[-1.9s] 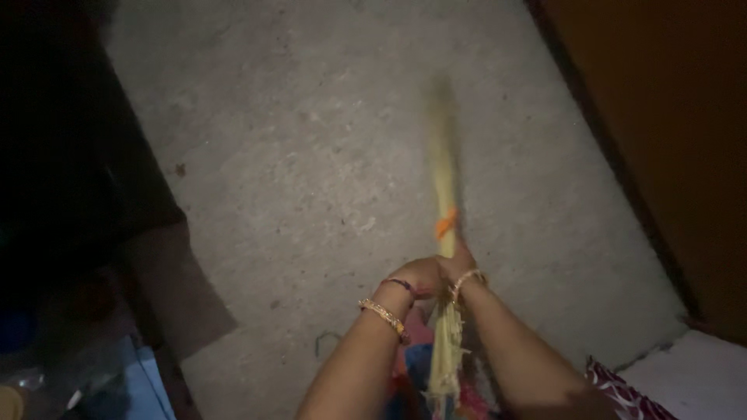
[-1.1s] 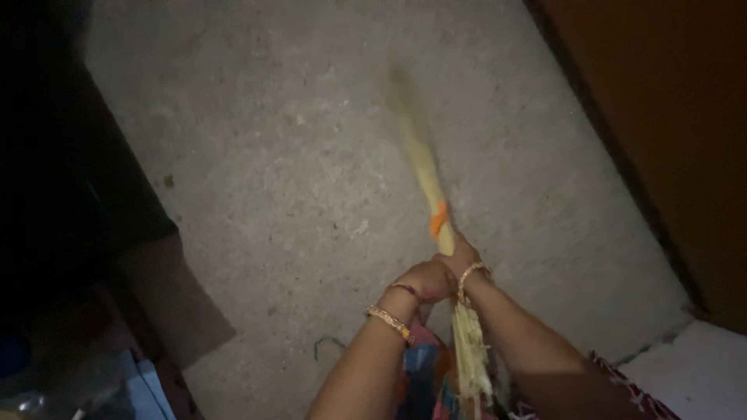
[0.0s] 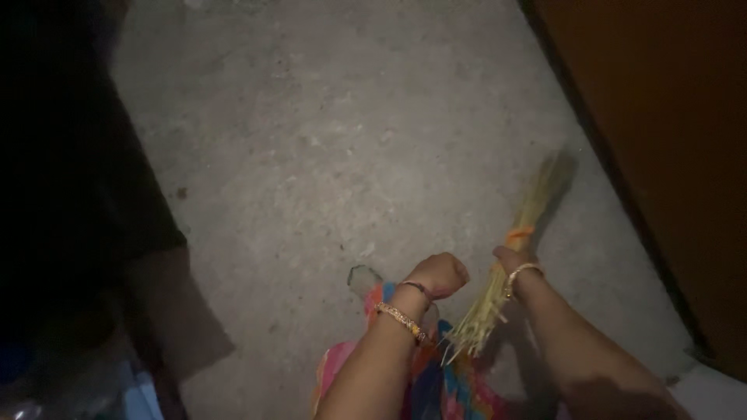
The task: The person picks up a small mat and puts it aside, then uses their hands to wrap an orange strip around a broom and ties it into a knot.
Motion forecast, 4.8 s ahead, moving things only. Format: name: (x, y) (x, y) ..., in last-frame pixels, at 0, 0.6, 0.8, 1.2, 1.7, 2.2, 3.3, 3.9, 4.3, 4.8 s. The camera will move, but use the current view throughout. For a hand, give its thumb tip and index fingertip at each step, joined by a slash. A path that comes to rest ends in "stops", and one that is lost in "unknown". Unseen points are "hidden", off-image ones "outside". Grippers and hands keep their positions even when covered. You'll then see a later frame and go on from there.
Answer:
straw broom with orange ties: (519, 237) (423, 193) (469, 189) (414, 181) (499, 183) (424, 151) (476, 126) (450, 95) (478, 74) (423, 74)
left hand: (465, 280)/(462, 281) (420, 238)/(420, 238) (428, 230)/(425, 232) (417, 236)/(415, 239) (437, 209)/(437, 210) (421, 185)/(421, 193) (460, 156)/(454, 164) (464, 118)/(458, 130) (466, 81)/(458, 94) (438, 93)/(435, 98)
right hand: (495, 248)/(513, 247) (420, 223)/(429, 207) (451, 212)/(460, 208) (410, 208)/(419, 201) (477, 192)/(484, 198) (419, 175)/(421, 173) (465, 148)/(472, 150) (446, 113)/(462, 109) (472, 96)/(480, 96) (428, 94)/(438, 88)

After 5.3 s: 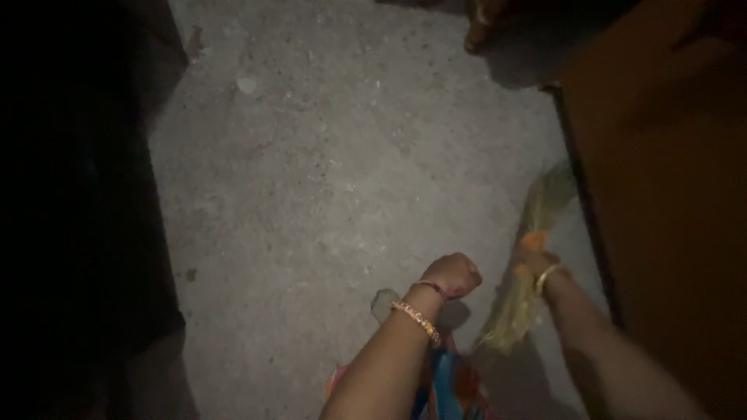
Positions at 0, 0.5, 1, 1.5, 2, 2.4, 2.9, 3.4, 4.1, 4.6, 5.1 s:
straw broom with orange ties: (532, 241) (452, 221) (496, 191) (529, 179) (466, 172) (458, 171) (463, 189) (457, 234) (414, 254) (418, 236) (387, 346)
left hand: (475, 280)/(469, 283) (472, 277)/(470, 276) (477, 251)/(473, 250) (515, 234)/(515, 231) (508, 224)/(508, 220) (513, 232)/(492, 227) (480, 252)/(469, 244) (470, 253)/(459, 246) (417, 286)/(406, 278) (415, 316)/(411, 305) (412, 334)/(412, 323)
right hand: (505, 244)/(511, 261) (455, 254)/(461, 232) (490, 209)/(501, 210) (523, 204)/(525, 200) (478, 198)/(477, 189) (503, 203)/(461, 185) (507, 169)/(471, 179) (493, 221)/(465, 239) (433, 266)/(446, 241) (436, 243)/(456, 239) (447, 336)/(413, 342)

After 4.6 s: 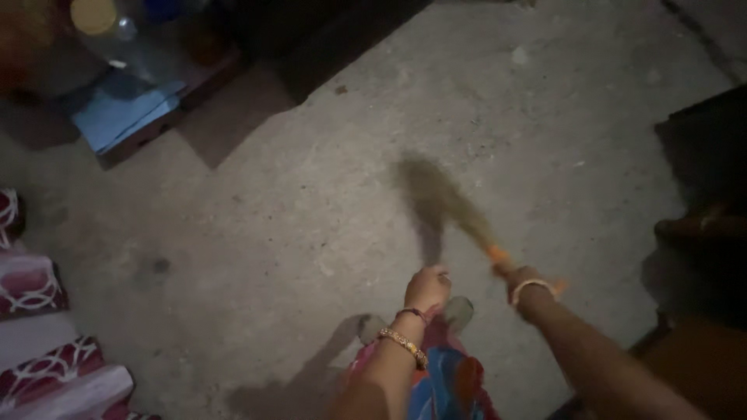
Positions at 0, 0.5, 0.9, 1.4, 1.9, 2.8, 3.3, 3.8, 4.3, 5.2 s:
straw broom with orange ties: (495, 253) (396, 269) (452, 240) (376, 256) (457, 200) (448, 176) (393, 170) (376, 171) (402, 160) (371, 156)
left hand: (446, 276)/(449, 270) (435, 279)/(440, 277) (408, 283)/(413, 280) (407, 263)/(413, 259) (407, 240)/(412, 237) (415, 206)/(419, 205) (372, 197)/(378, 197) (370, 177)/(376, 180) (372, 187)/(374, 194) (379, 159)/(383, 160)
right hand: (500, 271)/(509, 288) (437, 314)/(410, 290) (465, 277)/(451, 253) (417, 288)/(393, 269) (450, 238)/(447, 215) (443, 212)/(440, 190) (388, 206)/(390, 183) (385, 212)/(382, 190) (394, 201)/(397, 171) (388, 192)/(390, 183)

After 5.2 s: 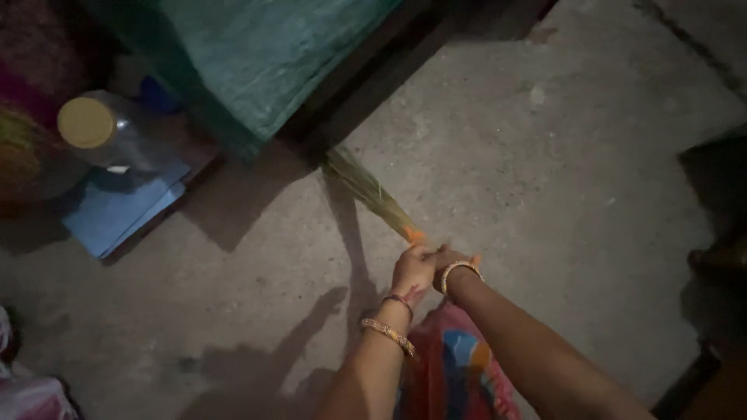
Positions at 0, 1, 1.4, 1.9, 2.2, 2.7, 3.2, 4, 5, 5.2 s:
straw broom with orange ties: (413, 236) (479, 183) (490, 183) (525, 229) (522, 267) (561, 296) (651, 282) (738, 276) (653, 313) (650, 273)
left hand: (436, 256)/(438, 253) (483, 233)/(483, 231) (494, 235)/(495, 234) (506, 246)/(506, 245) (508, 264)/(510, 264) (546, 296)/(542, 294) (608, 310)/(603, 311) (664, 308)/(659, 308) (681, 293)/(678, 294) (659, 288)/(653, 291)
right hand: (439, 276)/(436, 262) (510, 219)/(485, 199) (507, 222)/(492, 194) (526, 277)/(518, 240) (546, 317)/(517, 283) (612, 344)/(565, 315) (694, 338)/(648, 298) outside/(745, 295) (683, 339)/(640, 324) (663, 300)/(666, 291)

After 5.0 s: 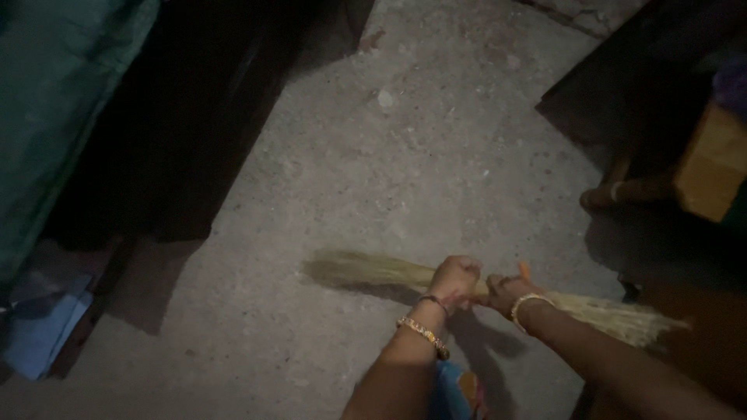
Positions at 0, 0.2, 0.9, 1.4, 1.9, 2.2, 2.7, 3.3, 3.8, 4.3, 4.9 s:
straw broom with orange ties: (481, 287) (481, 246) (421, 237) (383, 235) (389, 196) (388, 218) (420, 201) (371, 179) (358, 177) (349, 173) (338, 138)
left hand: (476, 268)/(482, 267) (460, 268)/(463, 270) (426, 249)/(432, 246) (385, 233)/(393, 234) (370, 229)/(377, 229) (385, 208)/(390, 209) (384, 210)/(389, 212) (357, 172)/(360, 173) (339, 163)/(329, 149) (324, 183)/(314, 167) (306, 182)/(291, 171)
right hand: (506, 306)/(475, 300) (492, 270)/(502, 258) (457, 265)/(433, 249) (409, 259)/(395, 247) (412, 237)/(391, 209) (416, 237)/(387, 229) (458, 232)/(427, 220) (397, 185)/(380, 186) (385, 184)/(367, 184) (367, 186)/(375, 181) (357, 160)/(342, 148)

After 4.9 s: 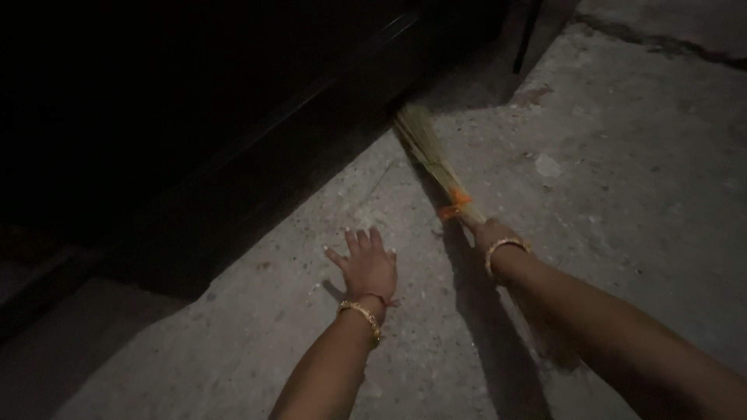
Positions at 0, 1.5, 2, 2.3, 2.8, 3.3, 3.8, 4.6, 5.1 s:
straw broom with orange ties: (461, 202) (462, 254) (493, 262) (493, 255) (502, 255) (594, 243) (571, 248) (464, 263) (466, 264)
left hand: (390, 254)/(371, 231) (454, 239)/(430, 214) (445, 246)/(419, 218) (448, 263)/(435, 227) (434, 265)/(431, 232) (439, 270)/(438, 228) (447, 266)/(447, 230) (459, 304)/(459, 296) (476, 331)/(482, 306)
right hand: (485, 246)/(461, 221) (506, 285)/(485, 263) (520, 321)/(501, 273) (518, 297)/(513, 262) (523, 289)/(520, 265) (595, 244)/(597, 258) (590, 288)/(579, 237) (508, 312)/(498, 299) (502, 336)/(500, 334)

